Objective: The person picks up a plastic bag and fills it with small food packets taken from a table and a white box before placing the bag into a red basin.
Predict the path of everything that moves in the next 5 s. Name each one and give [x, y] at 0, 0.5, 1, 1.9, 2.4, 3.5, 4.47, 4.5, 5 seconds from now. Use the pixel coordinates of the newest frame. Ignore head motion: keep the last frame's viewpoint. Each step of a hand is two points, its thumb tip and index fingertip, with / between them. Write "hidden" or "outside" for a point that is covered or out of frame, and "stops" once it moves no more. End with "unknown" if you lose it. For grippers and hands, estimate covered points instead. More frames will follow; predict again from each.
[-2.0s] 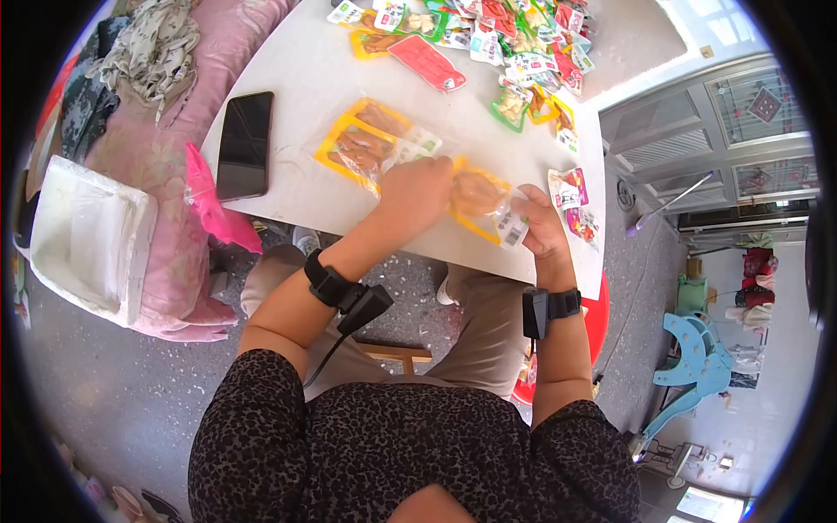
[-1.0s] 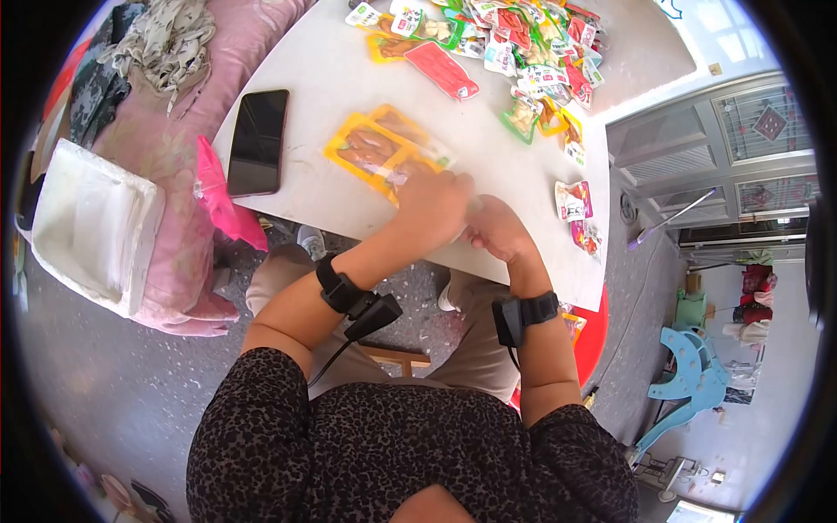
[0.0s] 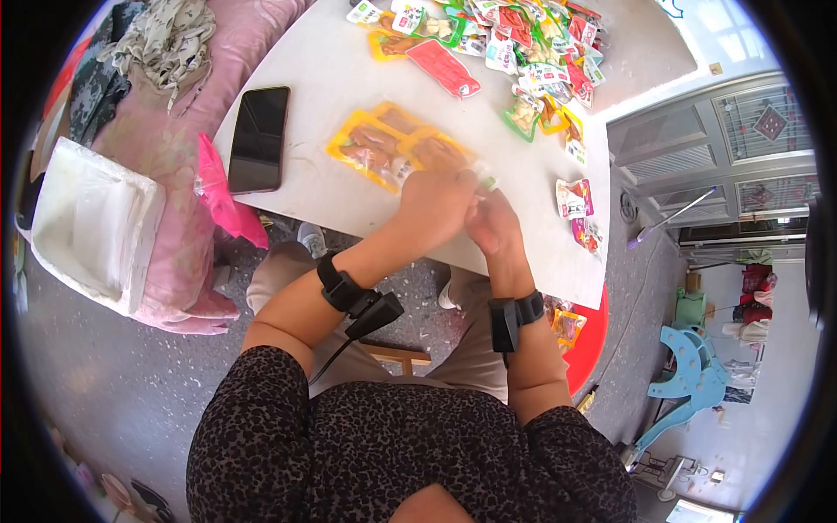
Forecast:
clear plastic bag with yellow packets: [388, 148] [389, 149] [397, 149] [432, 217] [493, 339] [597, 374] [534, 334] [534, 330] [539, 324]
yellow snack packet: [442, 154] [406, 139] [408, 139] hidden hidden hidden hidden hidden hidden
left hand: [470, 201]/[461, 190] [463, 192]/[461, 184] [457, 217]/[461, 194] [425, 216]/[435, 207] [490, 324]/[497, 322] [518, 350]/[514, 347] [390, 320]/[389, 318] [390, 320]/[388, 318] [382, 318]/[381, 318]
right hand: [472, 184]/[465, 178] [446, 180]/[444, 180] [480, 186]/[477, 177] [521, 240]/[537, 212] [551, 332]/[549, 332] [614, 385]/[613, 382] [551, 342]/[550, 340] [545, 339]/[543, 337] [543, 324]/[539, 321]

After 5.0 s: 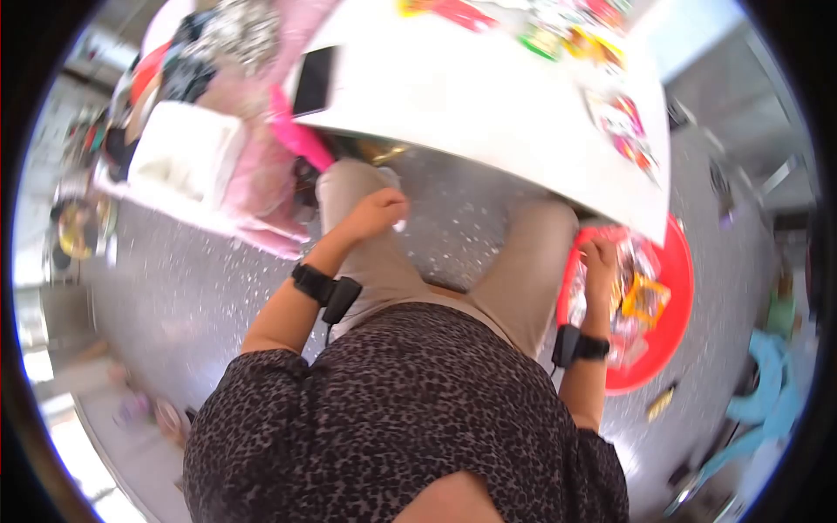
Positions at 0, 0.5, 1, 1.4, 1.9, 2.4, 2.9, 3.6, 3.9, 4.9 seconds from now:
empty clear plastic bag: hidden hidden [209, 152] [212, 103] [443, 154] [461, 158] [456, 154] [453, 134] [413, 91] [384, 70]
left hand: [403, 207]/[405, 210] [202, 145]/[196, 141] [199, 161]/[201, 163] [207, 117]/[215, 116] [436, 138]/[436, 143] [464, 166]/[459, 146] [464, 158]/[452, 152] [443, 145]/[445, 124] [386, 103]/[386, 80] [436, 93]/[433, 89]
right hand: [588, 245]/[585, 242] [541, 224]/[546, 214] [541, 222]/[542, 214] [532, 211]/[535, 201] [452, 131]/[449, 131] [470, 136]/[464, 138] [460, 141]/[458, 135] [447, 133]/[447, 127] [421, 103]/[420, 99] [421, 8]/outside

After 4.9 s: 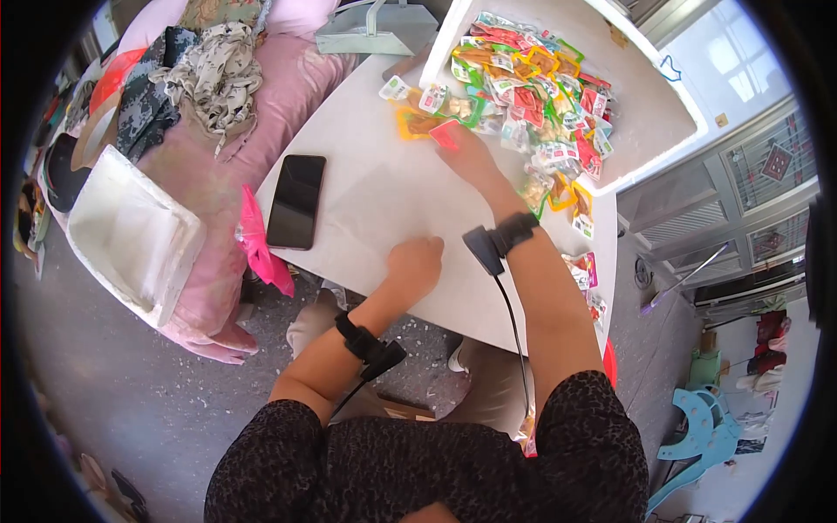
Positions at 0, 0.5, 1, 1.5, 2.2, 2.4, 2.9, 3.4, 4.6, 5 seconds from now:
empty clear plastic bag: [382, 216] [377, 215] [390, 212] [408, 217] [389, 202] [387, 198] [380, 197] [376, 197] [375, 198] [388, 195]
long red snack packet: [449, 136] [481, 169] [519, 211] [512, 269] stops
green snack packet: [534, 194] [534, 194] [534, 194] [534, 194] [533, 244] [533, 243] hidden hidden hidden hidden
yellow snack packet: [416, 124] [412, 133] [476, 233] [475, 241] stops
yellow snack packet with white top: [405, 94] [395, 96] [421, 124] [473, 186] stops
green snack packet: [455, 106] [459, 103] [505, 175] [505, 175] [505, 175] [505, 175] [505, 175] [505, 175] hidden hidden
yellow snack packet with white top: [581, 209] [581, 209] [581, 209] [583, 205] [536, 208] [537, 210] hidden hidden hidden hidden
red and white snack packet: hidden hidden hidden hidden [526, 108] [526, 108] [526, 108] [526, 108] [432, 156] [398, 148]
small red snack packet: hidden hidden hidden [589, 158] [589, 158] [589, 158] [589, 158] [589, 158] [589, 158] [540, 180]
left hand: [433, 259]/[431, 253] [432, 259]/[432, 251] [432, 258]/[430, 254] [432, 257]/[432, 253] [418, 233]/[419, 225] stops
right hand: [438, 149]/[446, 135] [386, 111]/[402, 99] [443, 211]/[452, 200] [583, 187]/[597, 189] [534, 209]/[537, 202] [547, 158]/[567, 141] [512, 180]/[514, 164] [521, 151]/[536, 146] [454, 154]/[458, 144] [540, 164]/[552, 164]

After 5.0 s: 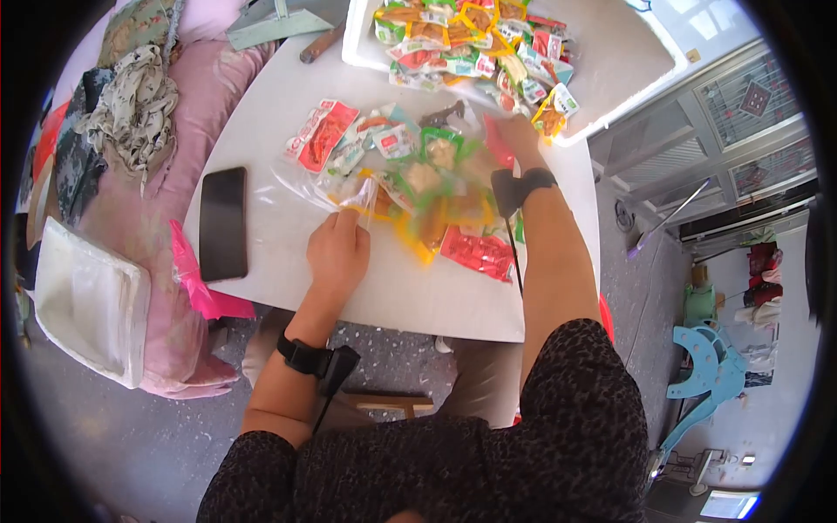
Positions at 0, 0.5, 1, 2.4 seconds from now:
empty clear plastic bag: [314, 196] [326, 218] [326, 257] [350, 285]
green snack packet: hidden hidden [519, 230] [518, 348]
small red snack packet: [498, 139] [482, 146] stops
left hand: [355, 227]/[354, 220] [362, 243]/[358, 242] [377, 292]/[374, 291] [422, 310]/[412, 304]
right hand: [496, 120]/[510, 118] [529, 172]/[535, 170] [514, 219]/[525, 210] [535, 307]/[530, 292]

